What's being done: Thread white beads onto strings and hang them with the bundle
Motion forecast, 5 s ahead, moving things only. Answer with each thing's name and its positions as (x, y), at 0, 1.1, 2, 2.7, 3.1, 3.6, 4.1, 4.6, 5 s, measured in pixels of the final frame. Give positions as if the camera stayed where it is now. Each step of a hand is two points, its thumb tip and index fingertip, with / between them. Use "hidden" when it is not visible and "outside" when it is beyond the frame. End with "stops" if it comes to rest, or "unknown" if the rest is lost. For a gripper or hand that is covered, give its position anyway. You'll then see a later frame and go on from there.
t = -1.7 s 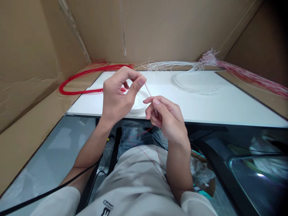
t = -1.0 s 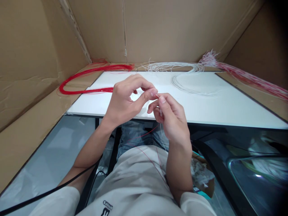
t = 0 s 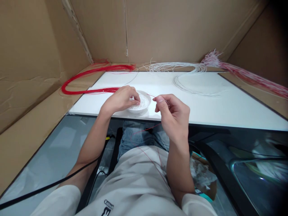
red and white string pair: (153, 97) (160, 104) (158, 107) (159, 105) (160, 104) (161, 105) (159, 110) (166, 108) (162, 105)
small white bead: hidden (153, 99) (152, 103) (152, 103) (154, 100) (155, 103) (156, 108) (158, 106) hidden
left hand: (138, 103)/(139, 105) (155, 97)/(152, 102) (151, 98)/(151, 107) (152, 99)/(151, 106) (153, 99)/(153, 105) (156, 105)/(154, 106) (162, 112)/(154, 113) (162, 105)/(154, 108) (158, 97)/(150, 101)
right hand: (156, 96)/(153, 102) (165, 101)/(161, 111) (161, 107)/(157, 113) (164, 104)/(158, 109) (164, 105)/(160, 109) (165, 107)/(160, 110) (158, 114)/(155, 115) (159, 110)/(158, 105) (170, 110)/(165, 109)

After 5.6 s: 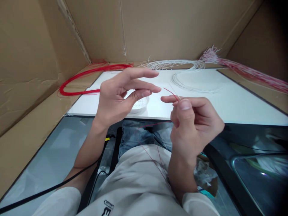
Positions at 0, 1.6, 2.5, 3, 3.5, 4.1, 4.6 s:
red and white string pair: (175, 96) (170, 110) (167, 110) (166, 110) (167, 110) (164, 110) (163, 107)
left hand: (155, 91)/(157, 78) (158, 97)/(161, 102) (156, 97)/(159, 105) (154, 97)/(158, 106) (152, 98)/(158, 107) (155, 101)/(157, 107) (155, 103)/(156, 108)
right hand: (177, 99)/(173, 104) (167, 112)/(168, 124) unknown

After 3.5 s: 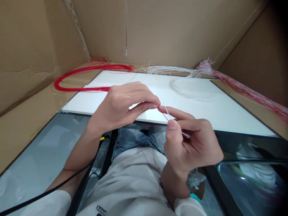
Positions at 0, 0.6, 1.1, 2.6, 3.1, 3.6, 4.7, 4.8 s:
red and white string pair: (169, 116) (166, 116) (166, 113) (176, 121) (176, 120) (175, 120) (165, 112) (168, 115)
small white bead: hidden (159, 106) (158, 107) (167, 112) (167, 113) (167, 112) (163, 110) (163, 110)
left hand: (156, 104)/(160, 112) (158, 106)/(159, 112) (159, 109)/(159, 113) (171, 111)/(169, 116) (171, 111)/(168, 117) (171, 114)/(169, 115) (162, 110)/(161, 112) (161, 109)/(160, 112)
right hand: (160, 120)/(165, 131) (161, 118)/(165, 125) (165, 115)/(165, 119) (184, 117)/(182, 124) (184, 115)/(181, 125) (184, 116)/(181, 126) (163, 113)/(160, 116) (159, 114)/(161, 114)

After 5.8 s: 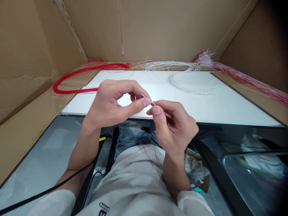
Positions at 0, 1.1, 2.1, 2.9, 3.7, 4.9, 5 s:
red and white string pair: (154, 104) (155, 105) (172, 116) (172, 115) (158, 101) stops
left hand: (149, 101)/(149, 106) (149, 104)/(149, 107) (133, 96)/(131, 99) (134, 103)/(136, 106) (158, 101)/(157, 104) (156, 102)/(157, 106) (155, 102)/(158, 105)
right hand: (151, 109)/(150, 107) (154, 107)/(153, 109) (155, 105)/(153, 108) (156, 103)/(154, 108) (159, 103)/(158, 107) (161, 103)/(159, 109) (161, 103)/(160, 109)

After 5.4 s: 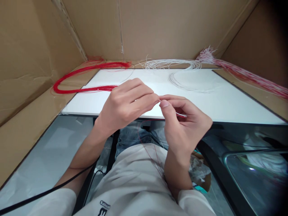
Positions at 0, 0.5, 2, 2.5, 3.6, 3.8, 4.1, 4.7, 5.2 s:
red and white string pair: (161, 102) (172, 114) (161, 105) (162, 108) (166, 107) stops
small white bead: hidden hidden (159, 105) (162, 107) (167, 109) stops
left hand: (156, 101)/(159, 105) (156, 103)/(161, 106) (163, 110)/(159, 108) (165, 112)/(162, 112) (168, 107)/(164, 106) (169, 106)/(165, 106) (167, 106)/(167, 110) stops
right hand: (162, 100)/(160, 106) (163, 102)/(159, 108) (162, 105)/(161, 113) (163, 106)/(162, 115) (168, 106)/(170, 120) (168, 106)/(170, 121) (167, 107)/(169, 122) (169, 105)/(170, 119) (171, 105)/(171, 120)

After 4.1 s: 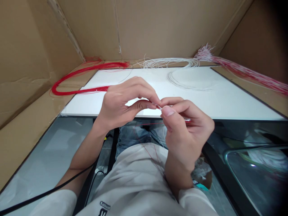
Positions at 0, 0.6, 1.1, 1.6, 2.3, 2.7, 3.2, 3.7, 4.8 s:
red and white string pair: (161, 109) (161, 108) (162, 108) (163, 106) (164, 106) (166, 105) (166, 107) stops
left hand: (162, 105)/(161, 109) (163, 107)/(161, 108) (162, 106)/(159, 109) (163, 105)/(160, 106) (168, 112)/(164, 105) (169, 115)/(165, 105) (168, 113)/(164, 105) stops
right hand: (162, 107)/(163, 121) (164, 104)/(165, 118) (165, 105)/(165, 119) (167, 103)/(166, 115) (166, 105)/(165, 116) (163, 107)/(163, 117) (164, 108)/(164, 119) (162, 108)/(163, 119) (160, 110)/(161, 118)

